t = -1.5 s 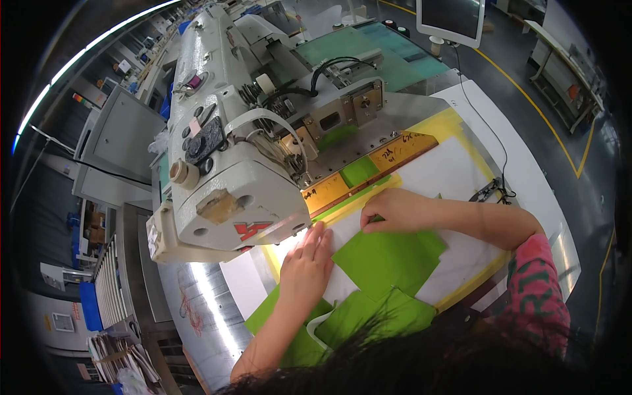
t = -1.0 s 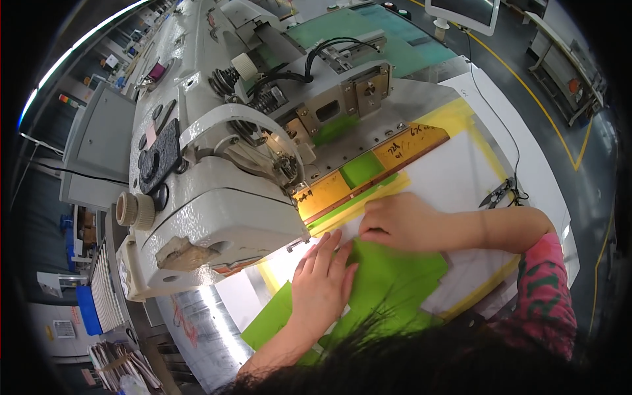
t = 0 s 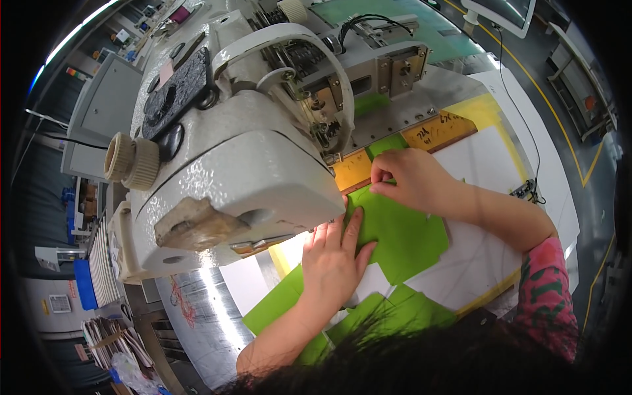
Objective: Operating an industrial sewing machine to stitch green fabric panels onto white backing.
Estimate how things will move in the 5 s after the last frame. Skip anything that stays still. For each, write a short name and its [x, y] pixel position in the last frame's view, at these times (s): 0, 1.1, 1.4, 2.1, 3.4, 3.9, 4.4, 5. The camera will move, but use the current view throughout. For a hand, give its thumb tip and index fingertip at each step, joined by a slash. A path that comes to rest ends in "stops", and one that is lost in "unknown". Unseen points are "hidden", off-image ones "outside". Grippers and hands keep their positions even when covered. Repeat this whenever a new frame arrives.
left hand: [369, 245]/[358, 211] [372, 241]/[355, 209] [375, 242]/[355, 208] [375, 243]/[354, 207] [375, 242]/[354, 207] [375, 242]/[352, 206] [390, 241]/[377, 200] [385, 238]/[373, 199]
right hand: [378, 187]/[383, 177] [377, 196]/[375, 188] [402, 216]/[400, 209] [400, 218]/[387, 190] [420, 159]/[419, 153] [447, 181]/[443, 164] [396, 226]/[389, 188] [406, 225]/[398, 193]

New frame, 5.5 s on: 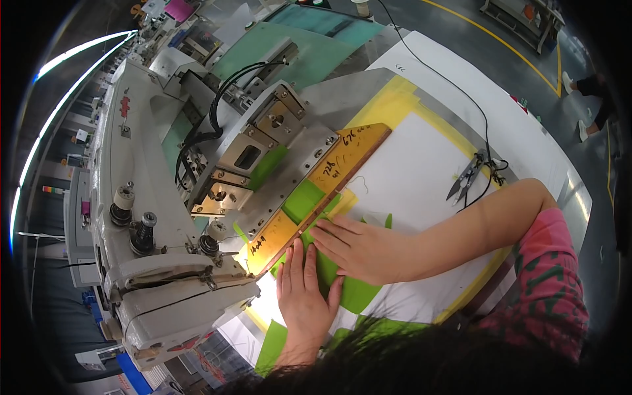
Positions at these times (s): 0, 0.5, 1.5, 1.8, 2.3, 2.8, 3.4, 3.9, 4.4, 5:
green fabric panel: [336, 269] [329, 268] [336, 267] [328, 267] [328, 267] [330, 263] [324, 253] [369, 288] stops
left hand: [339, 276]/[310, 246] [334, 290]/[303, 264] [331, 288]/[300, 261] [329, 287]/[299, 263] [334, 290]/[304, 265] [334, 291]/[311, 269] [329, 291]/[325, 280] [325, 288]/[308, 265] [322, 285]/[300, 260] [324, 284]/[302, 260]
right hand: [340, 271]/[320, 238] [345, 270]/[323, 233] [352, 266]/[331, 232] [349, 266]/[329, 231] [356, 274]/[333, 244] [359, 281]/[335, 251] [361, 294]/[345, 272] [359, 244]/[342, 220] [356, 249]/[336, 219] [356, 251]/[338, 213]

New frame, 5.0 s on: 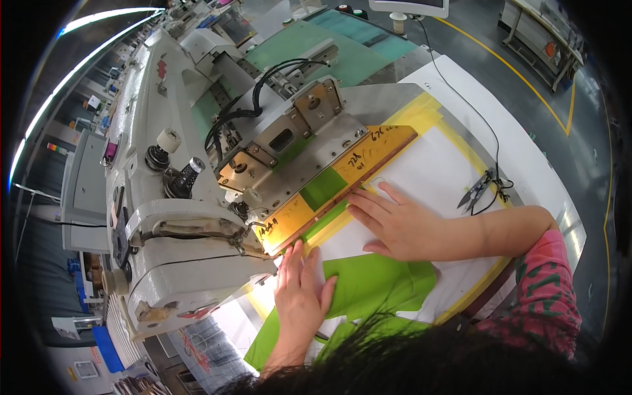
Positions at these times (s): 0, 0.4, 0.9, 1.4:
right hand: [366, 248]/[354, 208] [366, 249]/[356, 209] [368, 250]/[360, 209] [370, 253]/[362, 219]

